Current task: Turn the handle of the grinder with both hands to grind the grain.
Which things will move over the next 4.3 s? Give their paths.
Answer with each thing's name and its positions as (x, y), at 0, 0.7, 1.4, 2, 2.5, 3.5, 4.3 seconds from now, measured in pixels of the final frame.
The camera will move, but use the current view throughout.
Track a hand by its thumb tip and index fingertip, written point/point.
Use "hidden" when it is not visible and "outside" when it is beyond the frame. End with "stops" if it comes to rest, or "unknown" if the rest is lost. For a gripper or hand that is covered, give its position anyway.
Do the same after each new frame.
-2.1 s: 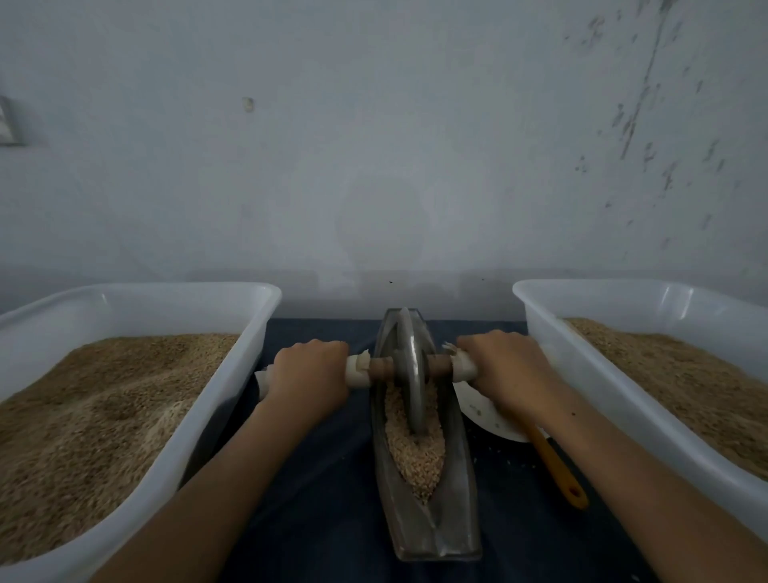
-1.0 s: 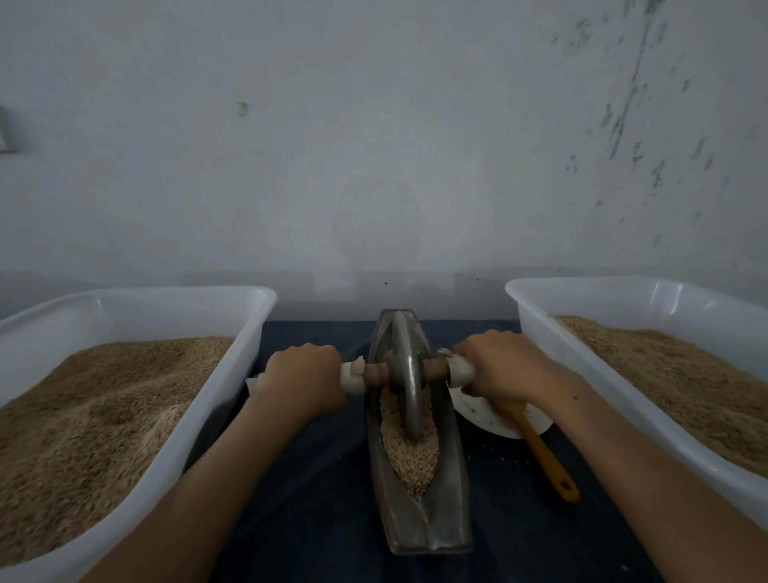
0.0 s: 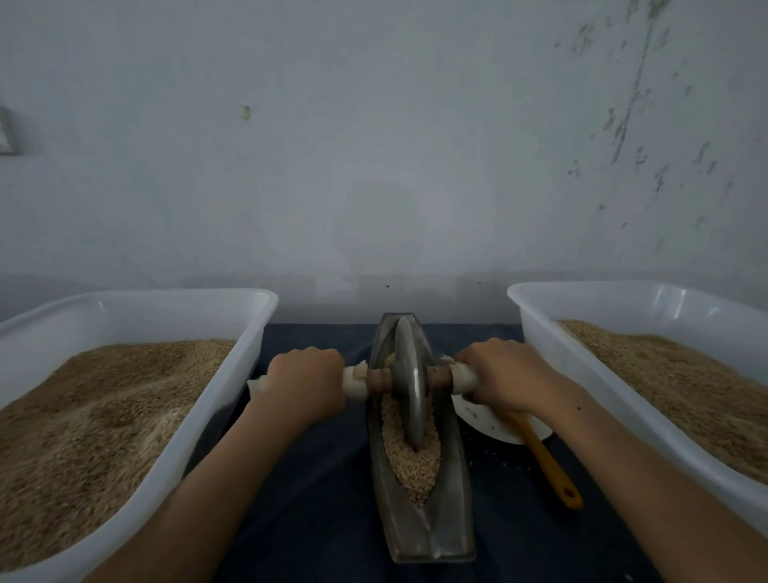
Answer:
left hand: (340, 389)/(335, 377) (340, 395)/(332, 383) (341, 398)/(332, 381) (342, 384)/(336, 375) (344, 369)/(337, 366) (338, 377)/(332, 372) (338, 377)/(331, 367)
right hand: (462, 387)/(458, 381) (465, 400)/(456, 386) (469, 411)/(459, 390) (463, 382)/(463, 376) (459, 356)/(460, 359) (459, 373)/(460, 371) (462, 390)/(462, 380)

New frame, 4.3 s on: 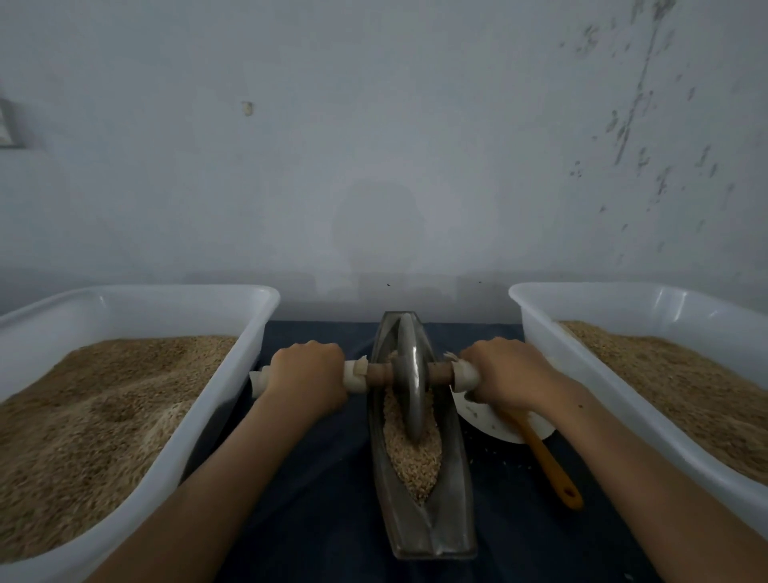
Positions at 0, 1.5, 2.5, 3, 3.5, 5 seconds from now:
left hand: (339, 374)/(332, 364) (344, 377)/(337, 365) (342, 402)/(334, 382) (345, 375)/(338, 363) (346, 367)/(339, 364) (343, 375)/(338, 370)
right hand: (463, 388)/(463, 379) (465, 392)/(459, 380) (468, 406)/(458, 386) (461, 378)/(459, 375) (461, 356)/(461, 358) (458, 365)/(459, 366)

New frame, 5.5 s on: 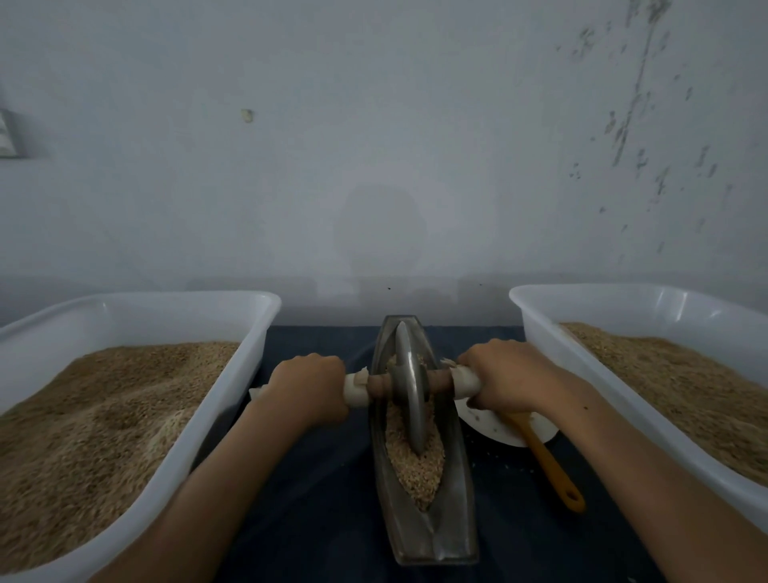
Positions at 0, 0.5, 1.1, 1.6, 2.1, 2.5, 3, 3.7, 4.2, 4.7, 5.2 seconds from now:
left hand: (343, 404)/(336, 387) (350, 374)/(344, 365) (348, 379)/(344, 369) (347, 393)/(341, 380) (351, 381)/(348, 375) (348, 391)/(345, 379) (351, 392)/(345, 379) (348, 394)/(344, 379) (351, 375)/(343, 372) (348, 394)/(342, 381) (347, 397)/(342, 381)
right hand: (464, 394)/(457, 381) (459, 365)/(461, 367) (457, 370)/(456, 369) (467, 401)/(457, 386) (457, 364)/(456, 364) (462, 392)/(454, 386) (464, 385)/(458, 382) (459, 381)/(454, 375) (455, 359)/(453, 359) (464, 391)/(455, 385) (462, 390)/(456, 382)

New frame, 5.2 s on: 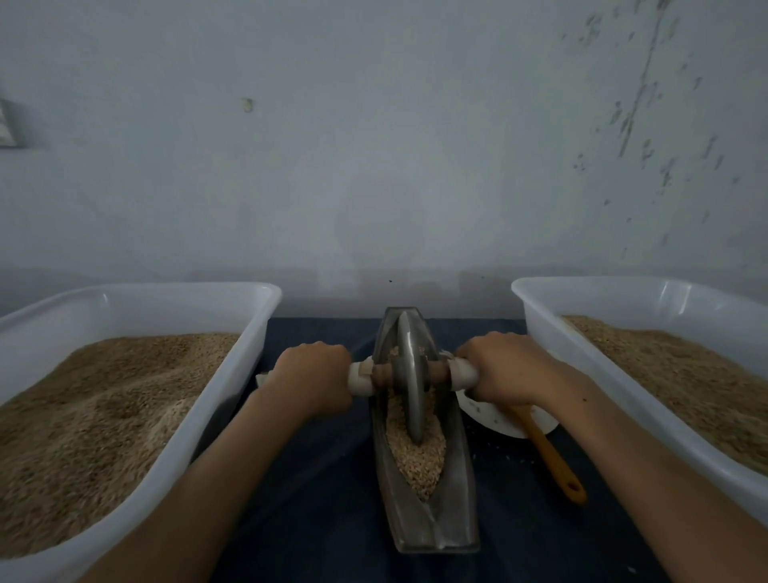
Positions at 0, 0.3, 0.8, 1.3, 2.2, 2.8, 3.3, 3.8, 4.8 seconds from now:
left hand: (348, 388)/(343, 372) (348, 385)/(343, 369) (347, 392)/(341, 376) (353, 372)/(346, 367) (348, 386)/(341, 373) (354, 365)/(346, 356) (350, 368)/(344, 361) (348, 386)/(341, 373) (348, 393)/(341, 378)
right hand: (463, 382)/(457, 374) (461, 370)/(455, 368) (465, 388)/(453, 377) (458, 354)/(456, 353) (463, 385)/(456, 378) (460, 364)/(461, 362) (460, 365)/(462, 365) (471, 401)/(459, 383) (463, 372)/(458, 368)

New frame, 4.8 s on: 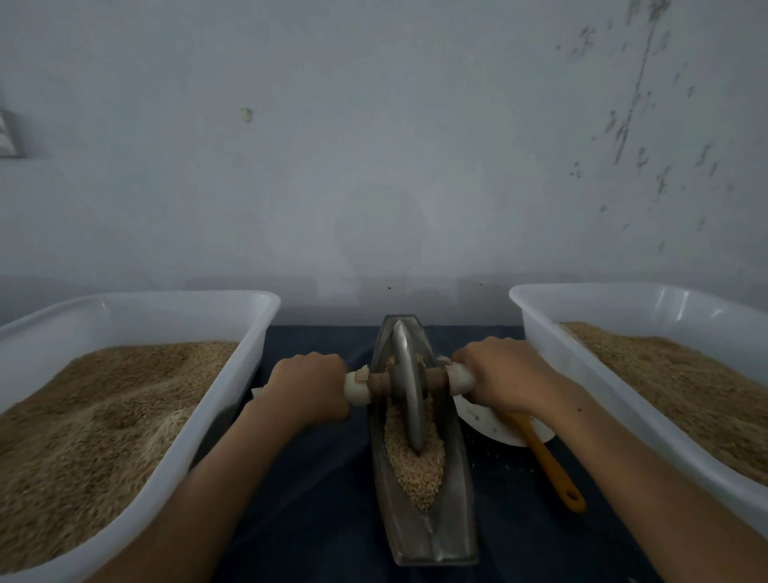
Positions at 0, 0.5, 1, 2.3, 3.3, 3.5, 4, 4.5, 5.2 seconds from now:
left hand: (346, 402)/(339, 386) (345, 391)/(338, 378) (351, 374)/(345, 368) (348, 384)/(343, 372) (351, 375)/(344, 368) (347, 387)/(340, 373) (349, 375)/(343, 367) (348, 386)/(342, 376) (348, 383)/(342, 372)
right hand: (461, 380)/(457, 376) (465, 395)/(459, 386) (455, 369)/(458, 369) (460, 386)/(462, 385) (456, 376)/(459, 375) (471, 418)/(462, 398) (461, 367)/(460, 367) (465, 379)/(461, 378) (468, 391)/(467, 387)

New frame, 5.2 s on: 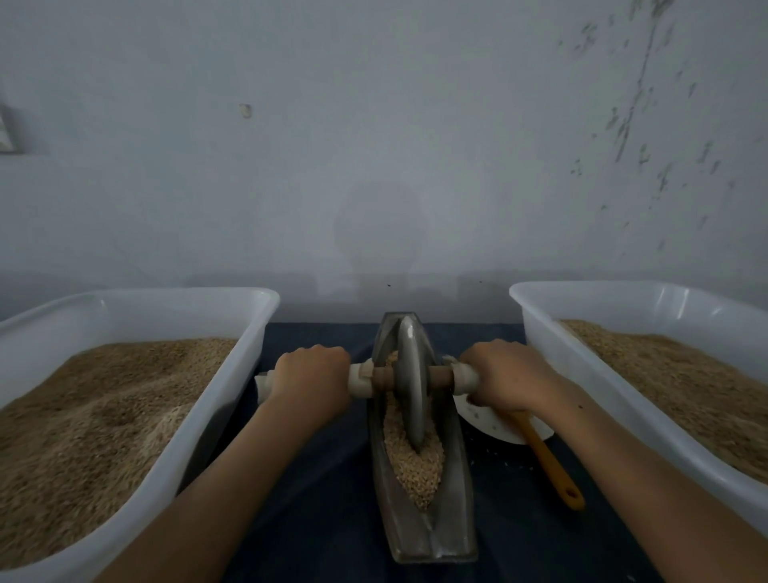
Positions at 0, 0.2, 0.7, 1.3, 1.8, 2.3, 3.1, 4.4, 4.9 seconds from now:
left hand: (347, 380)/(341, 369) (351, 364)/(345, 353) (344, 388)/(335, 377) (342, 390)/(337, 379) (347, 380)/(341, 370) (346, 388)/(340, 378) (346, 394)/(337, 382) (345, 401)/(337, 380) (347, 390)/(339, 382)
right hand: (467, 388)/(466, 385) (466, 363)/(462, 367) (471, 404)/(460, 391) (472, 405)/(461, 390) (463, 363)/(460, 365) (470, 390)/(463, 383) (466, 375)/(461, 375) (473, 400)/(464, 389) (461, 364)/(459, 364)

